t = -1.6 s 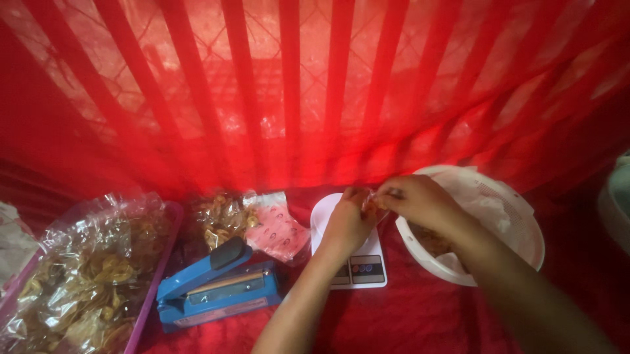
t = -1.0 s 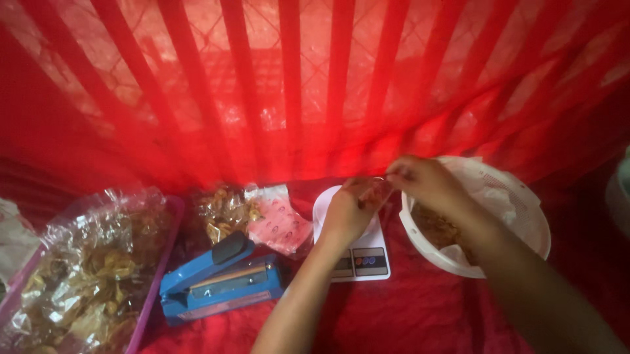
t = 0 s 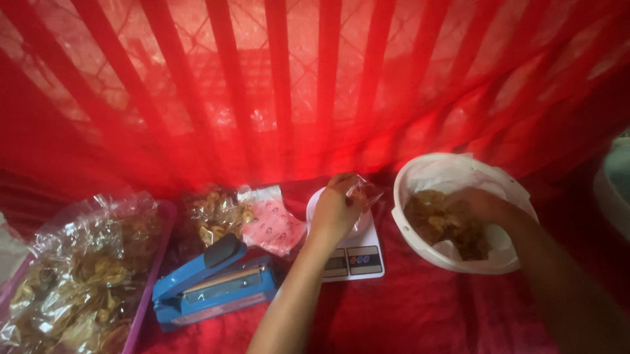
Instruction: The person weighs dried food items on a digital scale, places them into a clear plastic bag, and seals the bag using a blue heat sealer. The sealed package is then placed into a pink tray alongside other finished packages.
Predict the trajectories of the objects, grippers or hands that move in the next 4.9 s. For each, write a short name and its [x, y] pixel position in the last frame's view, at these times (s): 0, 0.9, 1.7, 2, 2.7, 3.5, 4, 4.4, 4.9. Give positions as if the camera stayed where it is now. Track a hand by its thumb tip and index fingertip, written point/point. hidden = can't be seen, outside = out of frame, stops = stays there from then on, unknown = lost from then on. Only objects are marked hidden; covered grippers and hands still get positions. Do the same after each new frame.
small clear plastic bag of dried chips: [362, 197] [365, 198] [374, 205] [368, 206] [341, 184] [346, 211] [340, 202] [347, 209] [351, 208]
left hand: [357, 195]/[358, 175] [359, 196]/[361, 179] [378, 203]/[377, 185] [368, 209]/[376, 191] [326, 187]/[336, 167] [339, 207]/[343, 206] [325, 200]/[327, 197] [351, 226]/[349, 220] [348, 224]/[350, 212]
right hand: [455, 215]/[444, 206] [477, 251]/[481, 248] [382, 194]/[379, 187] [381, 193]/[370, 190] [361, 198]/[349, 181] [363, 228]/[357, 220] [360, 214]/[355, 209] [390, 218]/[383, 212] [462, 202]/[452, 199]

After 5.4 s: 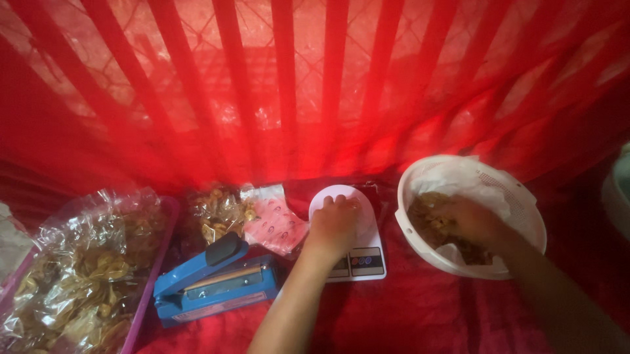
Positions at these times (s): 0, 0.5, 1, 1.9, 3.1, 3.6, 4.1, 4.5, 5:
small clear plastic bag of dried chips: [356, 207] [354, 203] [354, 201] [351, 200] [347, 204] [344, 208] [343, 208] [350, 206] [348, 203]
left hand: [353, 222]/[351, 210] [353, 202]/[347, 200] [356, 208]/[352, 194] [353, 207]/[353, 188] [341, 207]/[344, 207] [335, 223]/[348, 220] [334, 220]/[348, 218] [351, 227]/[352, 222] [344, 213]/[342, 204]
right hand: [441, 218]/[439, 215] [443, 230]/[444, 225] [450, 223]/[448, 220] [447, 231]/[449, 229] [359, 209]/[362, 209] [433, 194]/[434, 197] [466, 193]/[460, 189] [440, 223]/[437, 221] [455, 212]/[454, 210]

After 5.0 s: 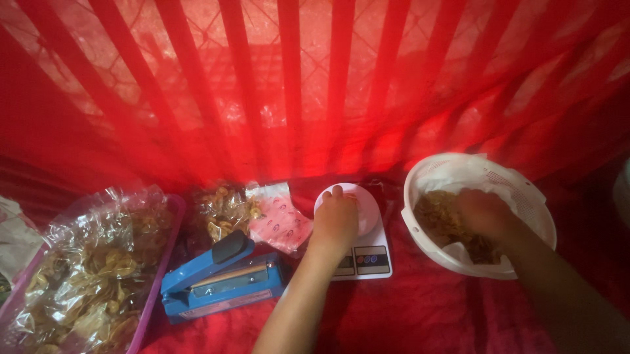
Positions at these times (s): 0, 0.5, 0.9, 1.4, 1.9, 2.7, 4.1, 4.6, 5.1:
left hand: [350, 212]/[349, 203] [351, 199]/[351, 195] [360, 207]/[358, 189] [354, 205]/[366, 187] [360, 194]/[365, 183] [340, 220]/[354, 220] [345, 223]/[344, 218] [326, 215]/[338, 210] [330, 226]/[346, 218]
right hand: [464, 212]/[463, 209] [456, 200]/[457, 200] [458, 214]/[460, 205] [419, 201]/[423, 199] [383, 193]/[383, 187] [456, 210]/[457, 206] [446, 219]/[445, 216] [390, 254]/[387, 251] [372, 215]/[374, 209]

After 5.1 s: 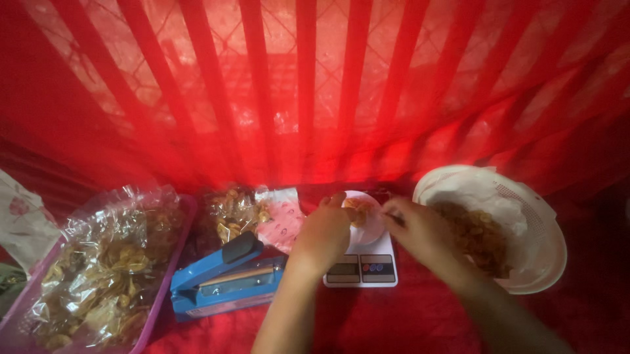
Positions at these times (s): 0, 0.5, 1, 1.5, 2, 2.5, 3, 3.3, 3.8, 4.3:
small clear plastic bag of dried chips: [357, 211] [359, 210] [356, 213] [368, 218] [366, 199] [355, 200] [390, 175] [407, 175] [374, 198] [368, 189]
left hand: [342, 230]/[357, 223] [350, 228]/[362, 222] [343, 221]/[344, 209] [350, 215]/[344, 211] [354, 207]/[350, 202] [341, 188]/[339, 183] [364, 194]/[358, 183] [372, 200]/[371, 201] [358, 176]/[363, 171] [345, 172]/[355, 174]
right hand: [383, 221]/[384, 215] [407, 229]/[404, 224] [378, 237]/[360, 222] [393, 212]/[395, 210] [390, 207]/[391, 202] [372, 187]/[369, 164] [417, 161]/[412, 158] [438, 159]/[435, 155] [391, 177]/[386, 174] [398, 173]/[385, 175]

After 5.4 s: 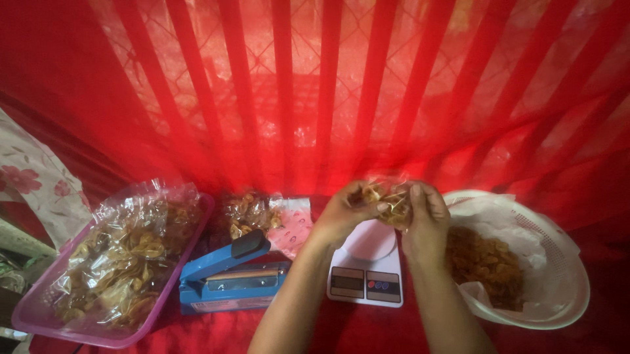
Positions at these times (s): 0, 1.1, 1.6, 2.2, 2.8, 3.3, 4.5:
small clear plastic bag of dried chips: [388, 202] [384, 195] [379, 191] [374, 188] [381, 196] [390, 200] [389, 202]
left hand: [383, 207]/[380, 190] [362, 181]/[371, 185] [355, 177]/[363, 173] [346, 175]/[350, 173] [355, 178]/[360, 178] [368, 183]/[372, 181] [363, 181]/[364, 179]
right hand: [416, 187]/[408, 183] [405, 184]/[398, 185] [398, 191]/[392, 192] [403, 185]/[396, 187] [405, 186]/[396, 185] [416, 180]/[409, 179] [418, 180]/[406, 177]

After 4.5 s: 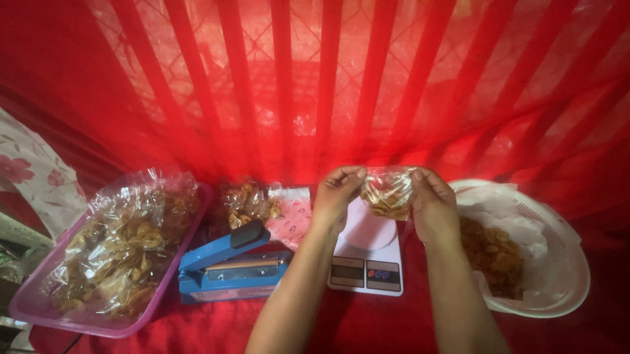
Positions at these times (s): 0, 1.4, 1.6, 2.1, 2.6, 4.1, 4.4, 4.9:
small clear plastic bag of dried chips: [388, 193] [353, 182] [348, 176] [358, 178] [360, 183] [362, 185] [365, 185] [369, 193]
left hand: [362, 172]/[363, 170] [318, 165]/[320, 164] [310, 164]/[313, 164] [336, 159]/[339, 154] [339, 164]/[344, 165] [338, 165]/[339, 165] [339, 164]/[340, 166] [357, 170]/[359, 169]
right hand: [418, 171]/[407, 167] [380, 189]/[376, 187] [389, 189]/[382, 185] [386, 187]/[380, 185] [383, 187]/[375, 178] [383, 191]/[374, 189] [400, 186]/[388, 185] [392, 185]/[384, 180]

